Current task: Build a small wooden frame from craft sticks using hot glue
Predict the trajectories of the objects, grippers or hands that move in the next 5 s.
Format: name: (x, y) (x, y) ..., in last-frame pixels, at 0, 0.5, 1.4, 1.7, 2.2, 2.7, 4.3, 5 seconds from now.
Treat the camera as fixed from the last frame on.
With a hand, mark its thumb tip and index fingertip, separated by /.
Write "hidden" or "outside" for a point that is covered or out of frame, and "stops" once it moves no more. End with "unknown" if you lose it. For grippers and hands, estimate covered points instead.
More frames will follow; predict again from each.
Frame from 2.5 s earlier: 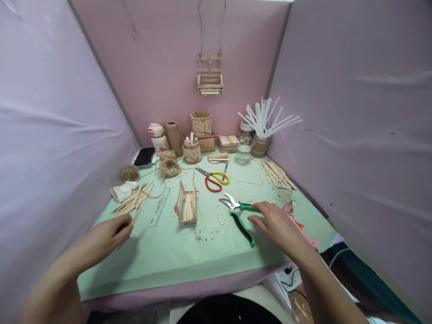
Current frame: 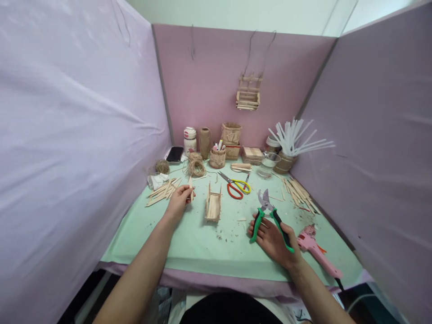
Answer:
green-handled pruning shears: (267, 213) (268, 215) (270, 222) (265, 246) (260, 254) (256, 261) (268, 256) (257, 234)
single wooden craft stick: (191, 190) (194, 191) (187, 208) (216, 244) (216, 242) (229, 236) (248, 235) (230, 237)
left hand: (195, 187)/(193, 190) (197, 189)/(196, 191) (188, 217)/(191, 212) (217, 247)/(220, 249) (217, 243)/(220, 249) (232, 236)/(234, 241) (256, 236)/(251, 238) (223, 233)/(222, 230)
right hand: (279, 221)/(251, 214) (279, 221)/(254, 217) (283, 239)/(261, 223) (281, 266)/(256, 251) (273, 276)/(249, 259) (266, 285)/(253, 259) (268, 278)/(262, 269) unknown

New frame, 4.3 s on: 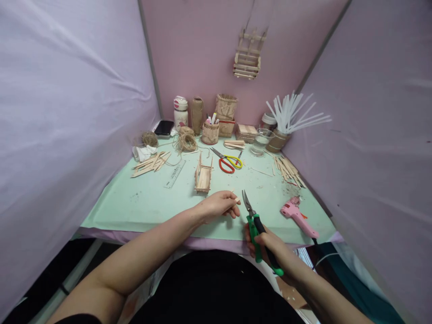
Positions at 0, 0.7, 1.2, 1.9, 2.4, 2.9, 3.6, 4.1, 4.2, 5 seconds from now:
green-handled pruning shears: (254, 220) (245, 203) (240, 193) (248, 192) stops
single wooden craft stick: (236, 202) (218, 203) (207, 197) (205, 191) (205, 187) stops
left hand: (245, 202)/(239, 205) (211, 199)/(211, 198) (197, 195)/(199, 194) (195, 193)/(195, 176) (197, 190)/(198, 174) (198, 185)/(197, 177) (199, 184)/(198, 181) stops

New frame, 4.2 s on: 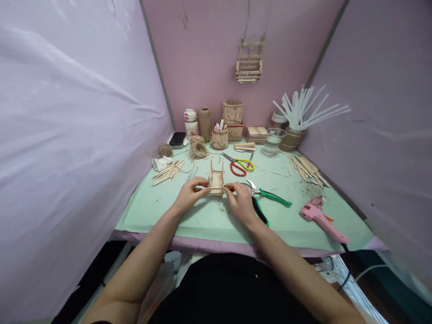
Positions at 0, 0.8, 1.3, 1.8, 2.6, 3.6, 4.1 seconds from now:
single wooden craft stick: (217, 188) (218, 188) (218, 170) stops
left hand: (211, 189)/(210, 186) (211, 188)/(211, 185) (211, 169)/(210, 168) stops
right hand: (226, 188)/(224, 189) (226, 188)/(224, 189) (224, 171)/(224, 174) stops

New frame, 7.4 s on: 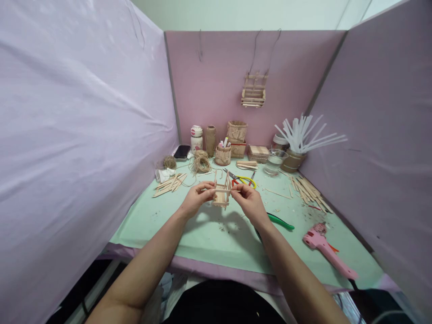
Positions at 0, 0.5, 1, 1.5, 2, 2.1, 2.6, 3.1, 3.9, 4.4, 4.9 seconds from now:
single wooden craft stick: (223, 191) (224, 192) (225, 192) (225, 192) (230, 200) (232, 204) (231, 212) (239, 230) (243, 246) (234, 230) (240, 219)
left hand: (216, 190)/(214, 192) (215, 192)/(215, 192) (217, 195)/(215, 192) (217, 195)/(216, 193) (216, 193)/(213, 194) (215, 197)/(212, 197) (206, 201)/(205, 196) (238, 228)/(237, 238) (245, 245)/(236, 253) (236, 226)/(232, 235) (232, 209)/(230, 219)
right hand: (230, 190)/(231, 192) (231, 192)/(232, 194) (232, 192)/(233, 194) (232, 192)/(232, 195) (236, 200)/(237, 202) (239, 204)/(238, 206) (241, 212)/(240, 217) (243, 230)/(241, 233) (248, 245)/(242, 246) (257, 232)/(267, 206) (270, 229)/(268, 210)

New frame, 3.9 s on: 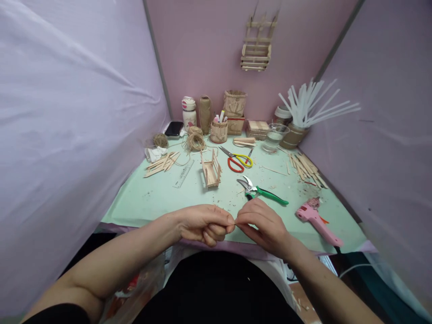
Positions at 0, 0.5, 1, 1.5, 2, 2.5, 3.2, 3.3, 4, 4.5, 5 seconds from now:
green-handled pruning shears: (254, 192) (254, 192) (262, 191) (260, 214) (258, 212) (260, 211) (263, 220) (266, 221) (256, 186) stops
single wooden craft stick: (235, 224) (226, 208) (232, 198) (239, 187) (244, 190) (246, 191) (251, 201) (249, 201) (234, 199) (241, 213) (233, 212)
left hand: (237, 224)/(227, 230) (228, 204)/(224, 212) (225, 188)/(223, 197) (241, 183)/(238, 193) (244, 188)/(243, 198) (248, 189)/(246, 198) (255, 198)/(251, 204) (256, 201)/(252, 207) (240, 196)/(243, 199) (243, 204)/(244, 210) (237, 210)/(236, 211)
right hand: (239, 223)/(234, 224) (250, 208)/(262, 183) (263, 206)/(262, 187) (262, 232)/(252, 214) (258, 228)/(249, 212) (260, 228)/(252, 217) (262, 235)/(261, 232) (261, 236)/(260, 231) (252, 189)/(259, 181) (243, 199)/(246, 206) (290, 204)/(290, 197)

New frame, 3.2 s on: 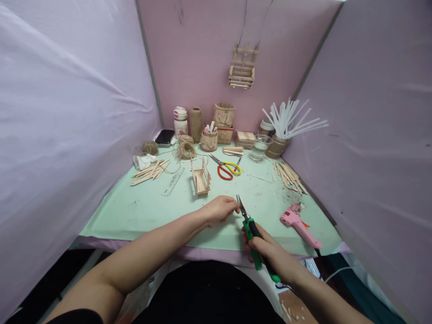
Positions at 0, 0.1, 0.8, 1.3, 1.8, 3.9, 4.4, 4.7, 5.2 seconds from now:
green-handled pruning shears: (249, 225) (251, 226) (245, 193) stops
single wooden craft stick: (239, 208) (237, 208) (222, 206) (229, 219) (222, 219) (217, 216) (217, 216) (217, 216) (214, 212)
pink hot glue gun: (298, 226) (298, 226) (298, 226) (298, 226) (298, 226) (249, 230) (250, 231) (250, 231) (250, 237)
left hand: (243, 205)/(239, 211) (244, 208)/(240, 214) (228, 203)/(231, 206) (231, 210)/(232, 217) (225, 217)/(225, 218) (219, 215)/(220, 216) (218, 215)/(220, 216) (219, 215)/(219, 216) (216, 210)/(217, 212)
right hand: (249, 241)/(248, 238) (248, 242)/(248, 238) (240, 196)/(247, 188) (231, 206)/(234, 213) (275, 210)/(275, 203) (255, 245)/(243, 240) (254, 245)/(245, 243) (254, 245)/(246, 243) (255, 254)/(239, 242)

